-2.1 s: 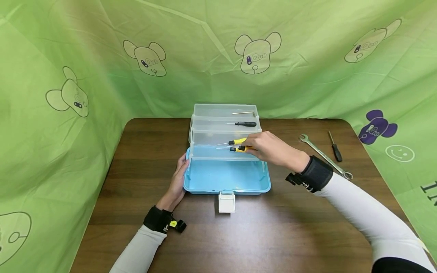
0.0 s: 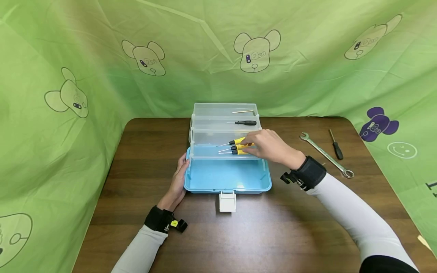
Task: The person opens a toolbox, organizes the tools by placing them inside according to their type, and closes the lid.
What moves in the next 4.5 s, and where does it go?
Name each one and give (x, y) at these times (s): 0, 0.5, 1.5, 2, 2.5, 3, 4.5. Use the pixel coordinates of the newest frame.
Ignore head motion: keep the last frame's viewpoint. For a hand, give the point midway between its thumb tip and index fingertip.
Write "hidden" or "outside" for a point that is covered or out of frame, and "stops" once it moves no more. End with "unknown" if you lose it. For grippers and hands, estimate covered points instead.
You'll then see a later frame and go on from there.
right hand: (247, 150) (269, 143) (320, 157) (329, 168) (332, 177) (331, 181) (333, 178)

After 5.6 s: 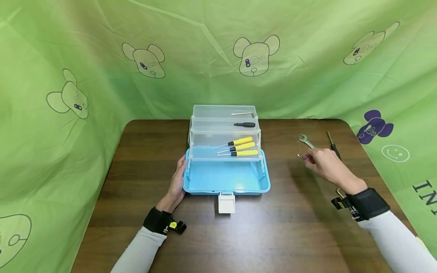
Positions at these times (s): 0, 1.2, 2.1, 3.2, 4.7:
silver hex key: (302, 159) (264, 119) (241, 112) stops
right hand: (312, 161) (273, 120) (248, 113) (244, 114) (268, 118)

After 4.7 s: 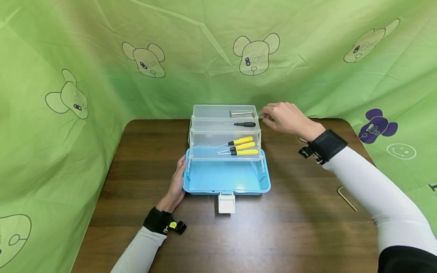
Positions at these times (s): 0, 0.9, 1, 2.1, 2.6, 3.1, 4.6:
silver hex key: (346, 199) (346, 199) (346, 199) (346, 199) (345, 195) (343, 194) (336, 189)
right hand: (268, 117) (302, 137) (305, 138) (346, 177) (347, 195) (350, 199) (348, 194)

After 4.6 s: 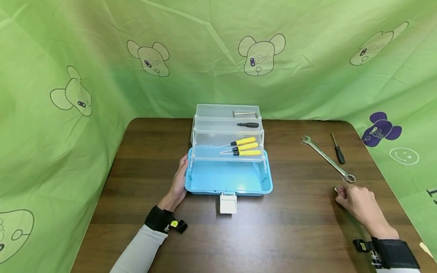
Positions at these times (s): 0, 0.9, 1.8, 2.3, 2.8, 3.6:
silver hex key: (338, 192) (322, 166) (281, 133) (251, 114) (232, 106) (219, 112)
right hand: (350, 197) (330, 170) (288, 135) (259, 116) (238, 107) (224, 111)

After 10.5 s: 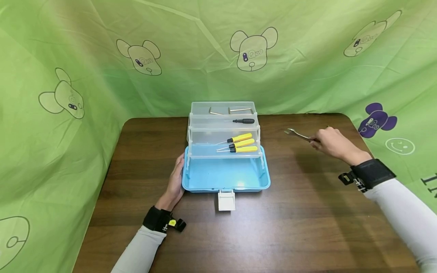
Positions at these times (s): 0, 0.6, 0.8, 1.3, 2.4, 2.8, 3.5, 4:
silver combination wrench: (314, 140) (281, 140) (269, 142) (239, 152) (219, 169) (219, 173) (218, 177) (219, 177)
right hand: (317, 144) (288, 145) (279, 146) (248, 156) (224, 171) (221, 175) (220, 179) (220, 179)

